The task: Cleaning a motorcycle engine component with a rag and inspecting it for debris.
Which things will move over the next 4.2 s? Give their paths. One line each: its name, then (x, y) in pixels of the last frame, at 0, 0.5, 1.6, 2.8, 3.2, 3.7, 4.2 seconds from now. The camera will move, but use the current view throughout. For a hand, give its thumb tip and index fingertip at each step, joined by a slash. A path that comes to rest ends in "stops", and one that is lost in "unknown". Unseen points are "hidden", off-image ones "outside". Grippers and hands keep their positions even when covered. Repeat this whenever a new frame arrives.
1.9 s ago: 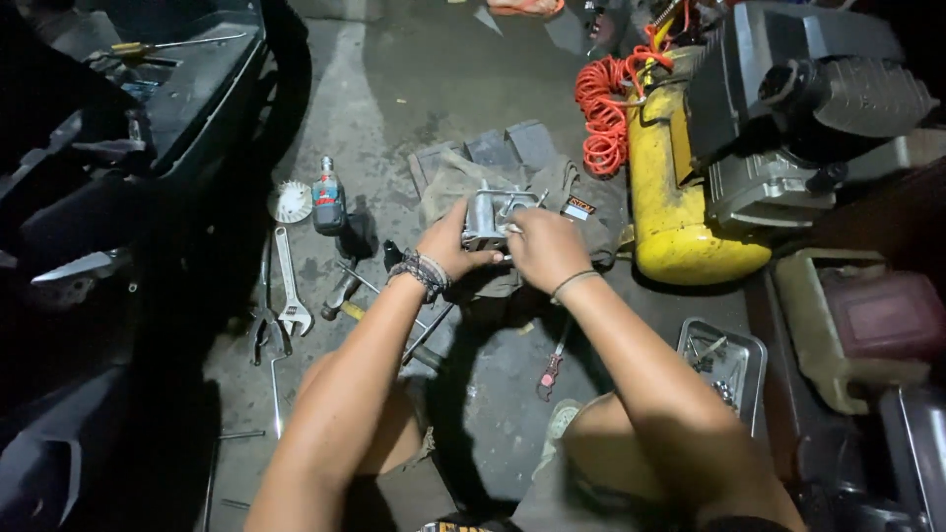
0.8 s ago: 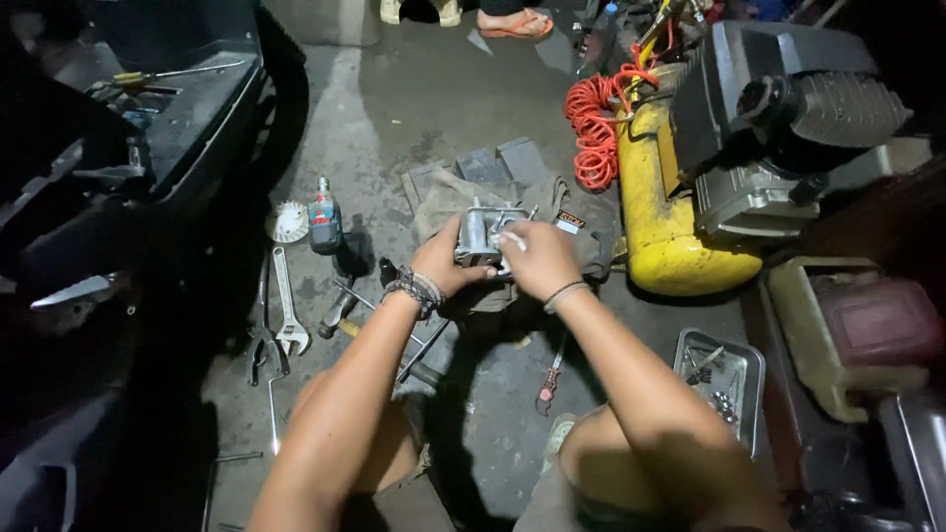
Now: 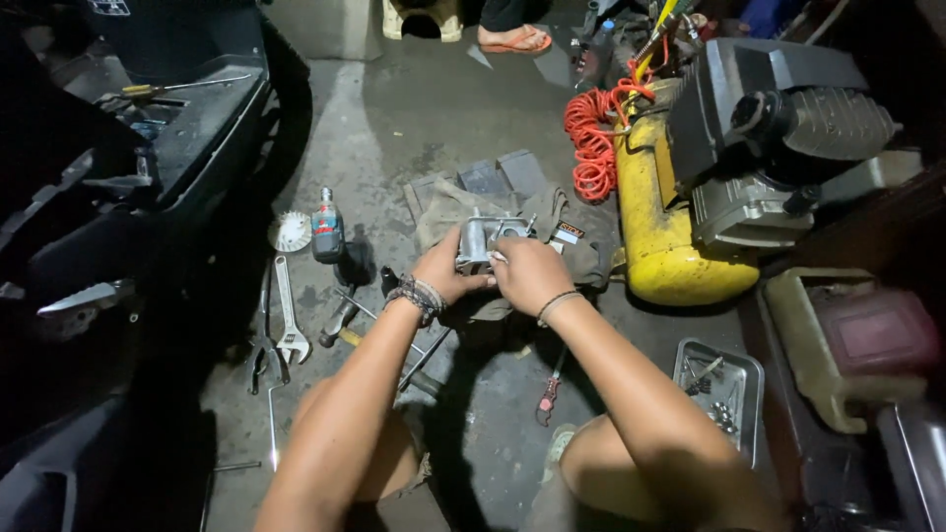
right hand: (498, 263)/(495, 258) (509, 261)/(505, 259) (499, 256)/(496, 251) (510, 264)/(504, 261) (519, 246)/(521, 239) (514, 264)/(508, 262) (512, 249)/(513, 244)

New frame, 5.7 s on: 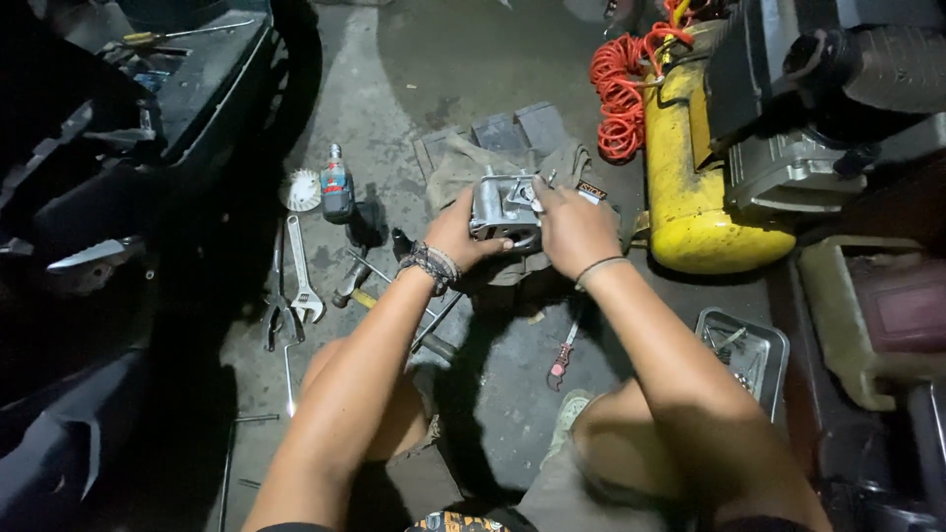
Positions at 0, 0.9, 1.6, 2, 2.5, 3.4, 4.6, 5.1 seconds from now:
silver engine cylinder head: (507, 208) (510, 207) (511, 208) (512, 212) (510, 207) (508, 209) (529, 234) (525, 237)
small white rag: (535, 204) (551, 218) (572, 225) (611, 211) (592, 197) (590, 158) (561, 221) (551, 240)
left hand: (507, 244)/(480, 206) (509, 246)/(482, 199) (510, 247)/(482, 204) (511, 249)/(475, 175) (520, 235)/(490, 168) (515, 241)/(489, 176) (517, 279)/(526, 206) (520, 282)/(527, 207)
right hand: (548, 218)/(538, 196) (568, 226)/(553, 216) (576, 232)/(571, 225) (607, 223)/(611, 208) (595, 211)/(593, 186) (588, 183)/(593, 135) (578, 218)/(567, 217) (572, 245)/(558, 235)

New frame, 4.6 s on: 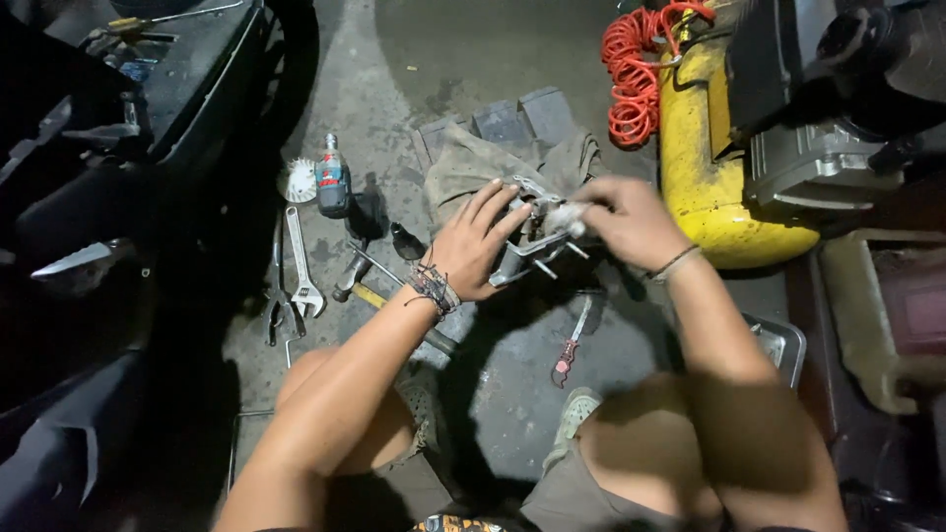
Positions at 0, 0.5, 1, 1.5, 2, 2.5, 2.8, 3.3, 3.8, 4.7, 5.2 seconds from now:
silver engine cylinder head: (532, 231) (527, 234) (531, 233) (528, 232) (539, 227) (538, 229) (536, 228) (534, 229) (530, 226) (512, 220) (517, 218)
small white rag: (566, 217) (555, 237) (570, 221) (541, 233) (584, 217) (558, 226) (556, 227) (558, 237) (575, 216) stops
left hand: (520, 277)/(529, 202) (522, 280)/(530, 202) (516, 279)/(530, 196) (512, 280)/(533, 194) (515, 277)/(535, 195) (509, 280)/(536, 193) (508, 280)/(534, 194) (510, 280)/(534, 195) (490, 276)/(526, 196) (496, 273)/(505, 178) (519, 269)/(494, 154)
right hand: (584, 215)/(573, 213) (577, 244)/(563, 232) (582, 231)/(577, 218) (560, 236)/(552, 225) (604, 224)/(596, 216) (577, 229)/(571, 220) (574, 234)/(572, 225) (560, 244)/(552, 234) (586, 221)/(578, 207) (574, 217)/(567, 208) (578, 218)/(577, 216)

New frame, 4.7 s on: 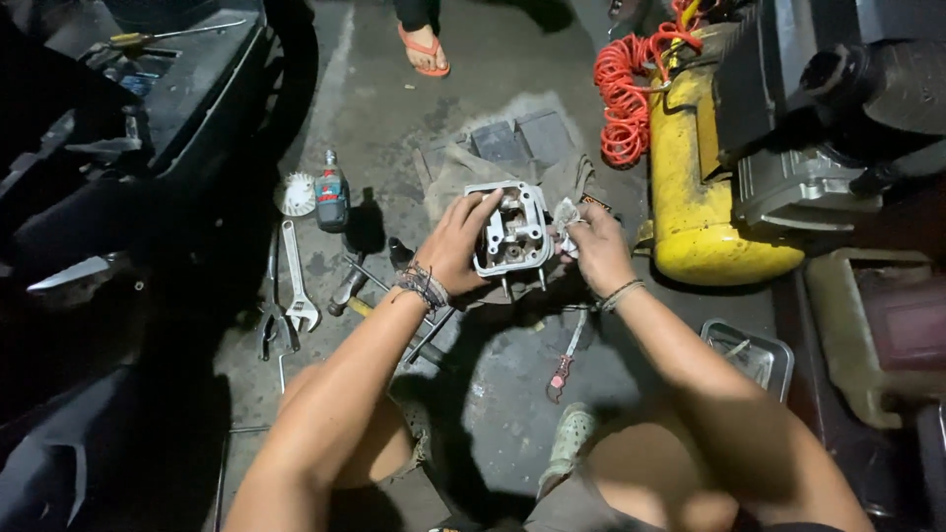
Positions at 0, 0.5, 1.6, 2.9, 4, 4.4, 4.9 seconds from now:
silver engine cylinder head: (508, 229) (523, 191) (507, 220) (512, 245) (489, 292) (503, 301) (492, 307)
small white rag: (566, 225) (566, 223) (548, 204) (567, 243) (567, 236) (576, 210) (546, 222)
left hand: (492, 281)/(502, 188) (515, 278)/(490, 164) (526, 238)/(487, 172) (525, 229)/(490, 167) (516, 222)/(479, 163) (514, 223)/(503, 183) (535, 236)/(532, 216)
right hand: (571, 226)/(563, 217) (575, 227)/(573, 224) (541, 202)/(551, 197) (578, 255)/(577, 244) (573, 246)/(571, 234) (576, 215)/(583, 200) (565, 213)/(562, 202)

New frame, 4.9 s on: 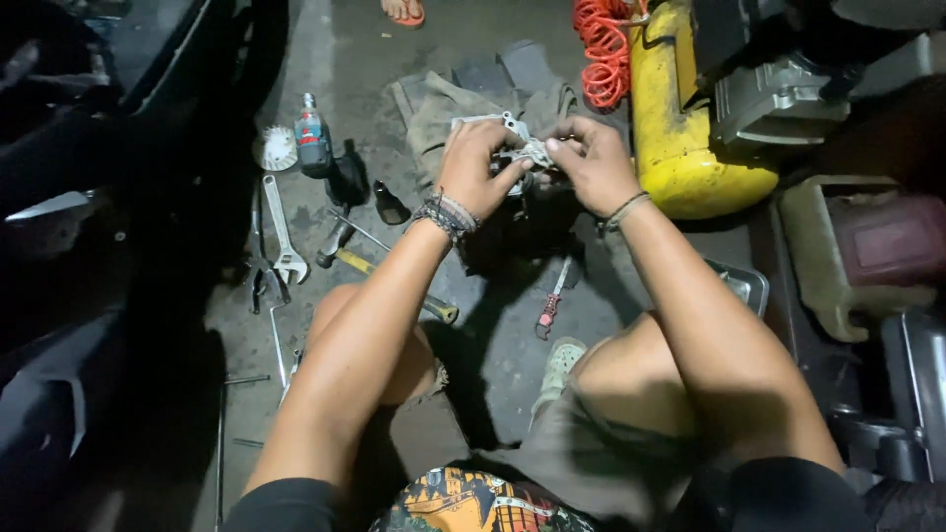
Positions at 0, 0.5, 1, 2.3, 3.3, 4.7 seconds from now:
small white rag: (535, 152) (545, 150) (545, 143) (538, 187) (549, 167) (528, 133)
left hand: (526, 165)/(522, 146) (510, 160)/(516, 141) (534, 162)/(528, 143) (508, 134)/(489, 111) (502, 135)/(490, 139) (495, 136)/(486, 137)
right hand: (553, 143)/(550, 134) (573, 137)/(572, 135) (560, 128)/(554, 126) (547, 203)/(542, 187) (562, 234)/(542, 180) (537, 170)/(519, 135)

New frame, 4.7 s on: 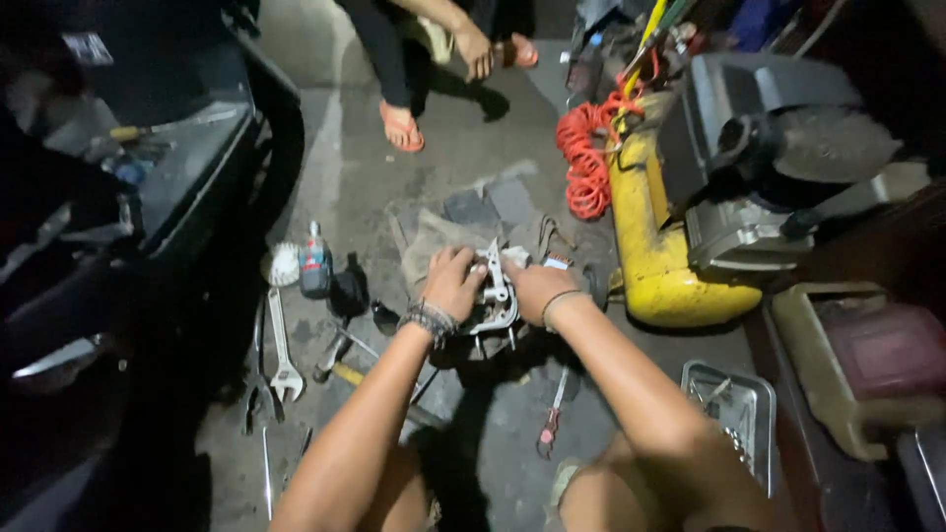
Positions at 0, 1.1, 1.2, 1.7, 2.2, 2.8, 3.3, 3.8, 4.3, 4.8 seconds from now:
small white rag: (514, 259) (535, 282) (535, 278) (526, 272) (529, 270) (522, 270) (514, 256) (507, 254) (515, 264) (519, 263)
right hand: (524, 293)/(507, 260) (542, 322)/(518, 270) (540, 323)/(516, 273) (526, 313)/(515, 282) (530, 319)/(515, 270) (536, 314)/(530, 303) (525, 303)/(509, 263) (528, 288)/(508, 256) (540, 299)/(520, 273) (543, 295)/(523, 274)

